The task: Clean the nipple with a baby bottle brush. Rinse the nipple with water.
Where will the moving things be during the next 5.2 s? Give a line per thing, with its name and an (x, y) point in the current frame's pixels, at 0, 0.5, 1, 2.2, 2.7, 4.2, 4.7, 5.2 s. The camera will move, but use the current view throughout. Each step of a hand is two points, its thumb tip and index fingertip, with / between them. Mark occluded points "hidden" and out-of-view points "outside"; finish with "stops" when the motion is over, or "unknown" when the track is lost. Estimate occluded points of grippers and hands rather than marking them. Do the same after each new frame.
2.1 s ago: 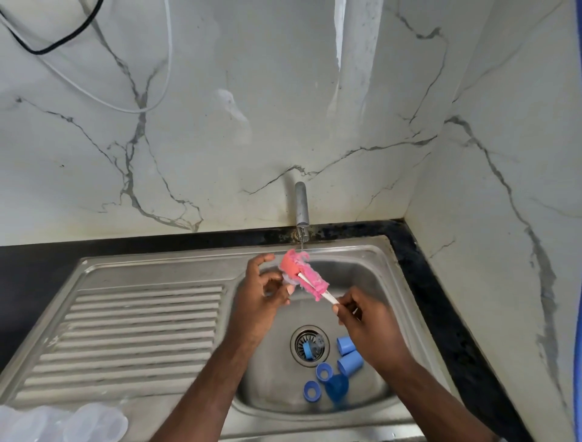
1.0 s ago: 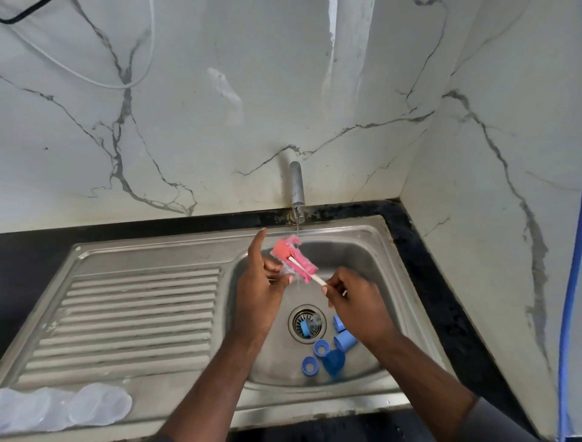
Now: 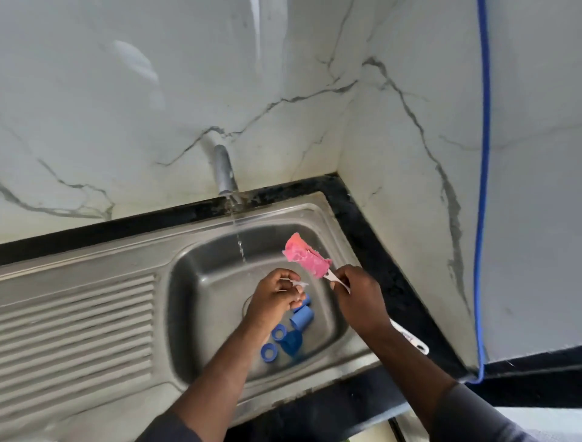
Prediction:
pink bottle brush with white handle: (314, 262) (377, 263) stops
clear silicone bottle nipple: (298, 284) (329, 295) (250, 268) (238, 241) (240, 239) (242, 242) (243, 240) (239, 274)
left hand: (297, 295)/(298, 284) (331, 293)/(328, 292) (255, 265)/(251, 264) (234, 245)/(234, 242) (236, 248)/(235, 245) (240, 240)/(236, 233) (240, 233)/(242, 230) (221, 294)/(224, 286)
right hand: (336, 287)/(337, 285) (403, 303)/(395, 285) (264, 259)/(261, 250) (235, 239)/(236, 233) (233, 244)/(235, 232) (238, 247)/(236, 241) (235, 241)/(238, 241) (241, 267)/(240, 266)

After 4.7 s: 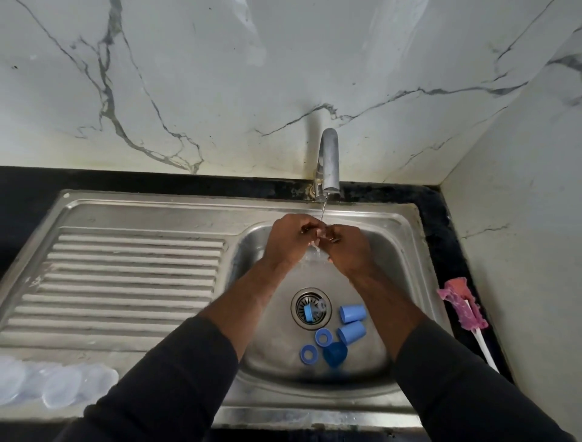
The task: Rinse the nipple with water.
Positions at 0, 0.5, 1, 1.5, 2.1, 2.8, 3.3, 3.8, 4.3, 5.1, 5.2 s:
clear silicone bottle nipple: (319, 239) (308, 275) (309, 288) (166, 332) (146, 330) (125, 328) stops
clear silicone bottle nipple: (319, 306) (319, 306) (319, 306) (319, 306) (319, 306) (319, 306) (319, 306) (320, 297) (321, 288) (322, 233) (321, 235)
left hand: (320, 232)/(322, 228) (286, 292)/(291, 284) (264, 333)/(267, 325) (150, 375)/(138, 362) (149, 371)/(143, 357) (185, 346)/(179, 332) (273, 320)/(270, 318) (289, 307)/(287, 307) (294, 290)/(297, 288) (315, 229)/(317, 230) (314, 233)/(319, 231)
right hand: (312, 238)/(315, 239) (314, 270)/(312, 268) (312, 294)/(310, 285) (170, 334)/(164, 327) (123, 327)/(116, 323) (195, 302)/(190, 301) (338, 301)/(330, 304) (323, 309)/(326, 304) (332, 284)/(329, 285) (317, 236)/(315, 226) (319, 235)/(318, 227)

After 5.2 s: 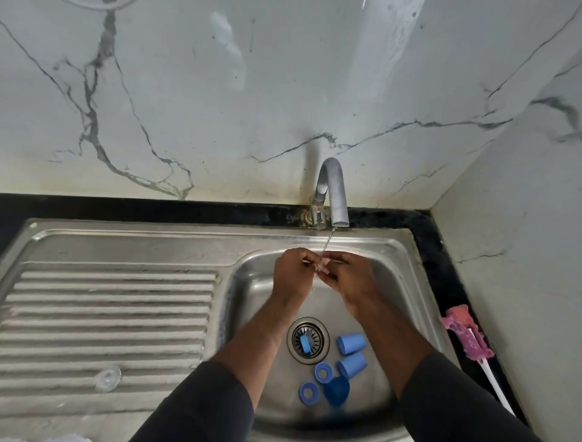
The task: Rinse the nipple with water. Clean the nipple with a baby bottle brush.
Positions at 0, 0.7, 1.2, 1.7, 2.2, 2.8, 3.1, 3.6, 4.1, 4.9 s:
pink bottle brush with white handle: (473, 341) (473, 341) (473, 341) (473, 341) (473, 341) (473, 341) (473, 341) (479, 345) (460, 330) (354, 317)
clear silicone bottle nipple: (323, 264) (317, 265) (316, 273) (319, 269) (316, 265) (321, 288) (333, 307) (437, 350) (380, 334) (321, 300)
left hand: (317, 262)/(322, 261) (315, 262)/(314, 259) (314, 270)/(311, 267) (324, 270)/(324, 258) (323, 269)/(318, 256) (317, 287)/(319, 287) (330, 306)/(333, 305) (434, 347)/(436, 345) (376, 332)/(384, 340) (328, 307)/(331, 302)
right hand: (322, 265)/(320, 256) (315, 269)/(313, 262) (318, 265)/(314, 265) (323, 275)/(322, 265) (312, 273)/(318, 251) (322, 278)/(318, 291) (341, 291)/(338, 306) (501, 374)/(499, 369) (474, 365)/(480, 367) (377, 351)/(380, 359)

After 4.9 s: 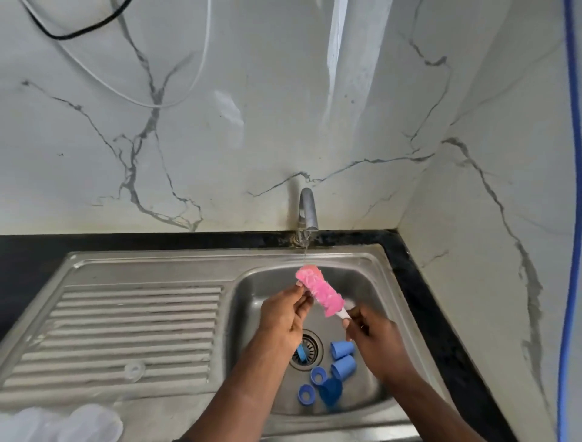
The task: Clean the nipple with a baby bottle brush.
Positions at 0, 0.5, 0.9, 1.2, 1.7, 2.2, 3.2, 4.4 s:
pink bottle brush with white handle: (326, 295) (323, 289) (329, 277) (328, 285) (328, 296) (322, 294) (318, 294) (335, 288)
clear silicone bottle nipple: (301, 285) (305, 280) (309, 276) (302, 274) (283, 266) (292, 285) hidden (287, 281)
left hand: (307, 290)/(308, 287) (309, 284)/(312, 281) (319, 280)/(317, 279) (312, 277)/(310, 277) (285, 274)/(283, 274) (294, 288)/(299, 288) (301, 297)/(309, 308) (294, 288)/(283, 274)
right hand: (346, 322)/(348, 326) (338, 315)/(341, 320) (336, 298)/(334, 304) (336, 309)/(332, 315) (341, 319)/(338, 321) (335, 315)/(334, 318) (337, 318)/(342, 318) (350, 312)/(347, 317)

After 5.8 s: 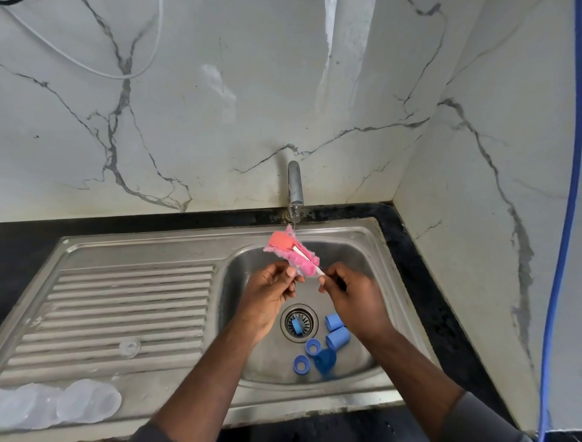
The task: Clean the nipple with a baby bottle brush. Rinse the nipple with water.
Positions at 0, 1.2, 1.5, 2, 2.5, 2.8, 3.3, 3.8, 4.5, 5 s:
pink bottle brush with white handle: (299, 256) (320, 262) (327, 267) (400, 276) (421, 286) stops
clear silicone bottle nipple: hidden (301, 255) (300, 252) (366, 294) (353, 300) (309, 272) (292, 238) (298, 237) (291, 242) (293, 242)
left hand: (295, 270)/(300, 268) (309, 260)/(299, 246) (307, 257)/(298, 243) (367, 304)/(370, 284) (356, 304)/(356, 299) (307, 274)/(311, 269) (292, 242)/(290, 236) (294, 240)/(295, 235) (291, 252)/(286, 249) (281, 254)/(283, 249)
right hand: (323, 279)/(326, 287) (344, 285)/(344, 295) (354, 289)/(354, 298) (418, 304)/(416, 298) (438, 312)/(438, 294) (335, 279)/(332, 271) (290, 243)/(287, 233) (296, 239)/(290, 234) (286, 250)/(290, 236) (292, 242)/(291, 234)

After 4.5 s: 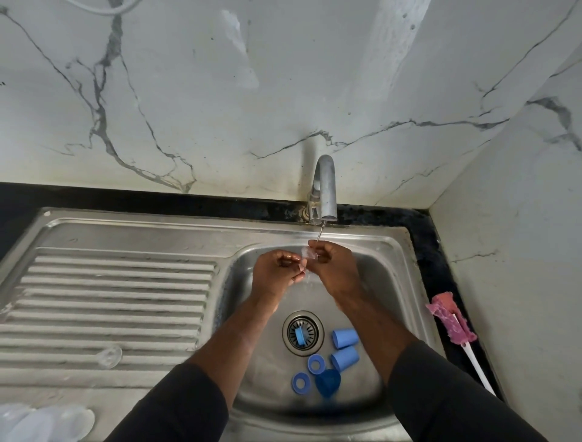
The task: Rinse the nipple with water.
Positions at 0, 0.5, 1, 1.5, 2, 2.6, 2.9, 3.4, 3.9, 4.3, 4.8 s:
clear silicone bottle nipple: (309, 253) (311, 254) (315, 247) (314, 243) (314, 250) (312, 285) (306, 290) (251, 314) (64, 347) (33, 365) (35, 369)
left hand: (307, 265)/(302, 261) (294, 265)/(298, 259) (292, 266)/(297, 261) (294, 261)/(298, 255) (310, 251)/(308, 249) (308, 285)/(305, 280) (305, 286)/(302, 280) (232, 334)/(237, 328) (22, 343)/(34, 342) outside outside/(13, 332)
right hand: (302, 264)/(308, 245) (310, 255)/(310, 245) (312, 255)/(313, 239) (311, 253)/(309, 236) (313, 257)/(311, 242) (304, 295)/(304, 284) (301, 296)/(300, 288) (255, 302)/(258, 303) (81, 338)/(71, 333) (46, 354)/(43, 350) (67, 346)/(57, 338)

